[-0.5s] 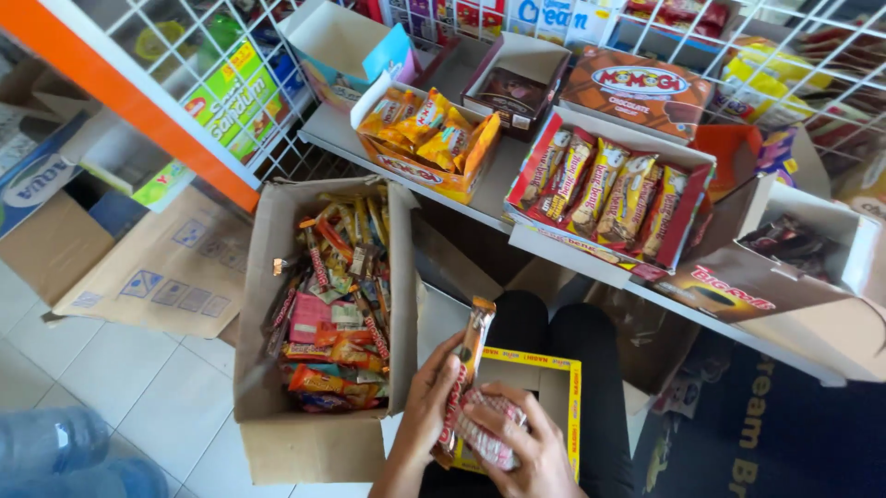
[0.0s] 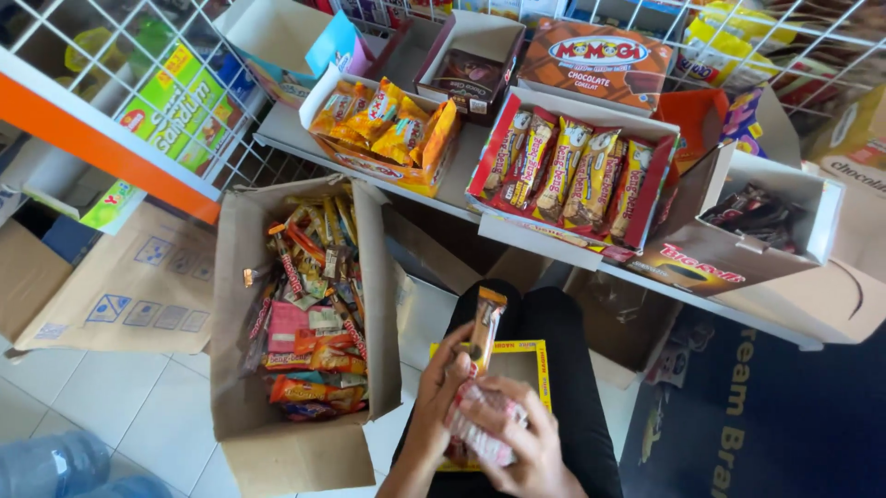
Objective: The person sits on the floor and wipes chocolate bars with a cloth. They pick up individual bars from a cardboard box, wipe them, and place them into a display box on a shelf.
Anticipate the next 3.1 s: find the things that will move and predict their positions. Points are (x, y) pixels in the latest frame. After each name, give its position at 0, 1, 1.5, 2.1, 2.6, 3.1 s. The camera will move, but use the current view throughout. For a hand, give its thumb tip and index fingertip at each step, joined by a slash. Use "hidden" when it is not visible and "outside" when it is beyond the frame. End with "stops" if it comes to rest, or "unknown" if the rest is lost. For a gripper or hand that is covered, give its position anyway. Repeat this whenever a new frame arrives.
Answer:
Big Rolls wafer bar: (475, 365) (460, 344) (481, 358) (470, 347) (485, 374) (479, 378)
pink and white checked cloth: (487, 423) (477, 420) (508, 389) (488, 399) (523, 359) (533, 323)
left hand: (462, 358)/(475, 328) (456, 330)/(461, 305) (478, 347)/(484, 320) (465, 338)/(467, 312) (479, 343)/(490, 324) (477, 342)/(492, 324)
right hand: (479, 440)/(475, 402) (470, 441)/(467, 401) (493, 410)/(501, 369) (474, 417)/(476, 382) (507, 380)/(514, 338) (509, 343)/(523, 301)

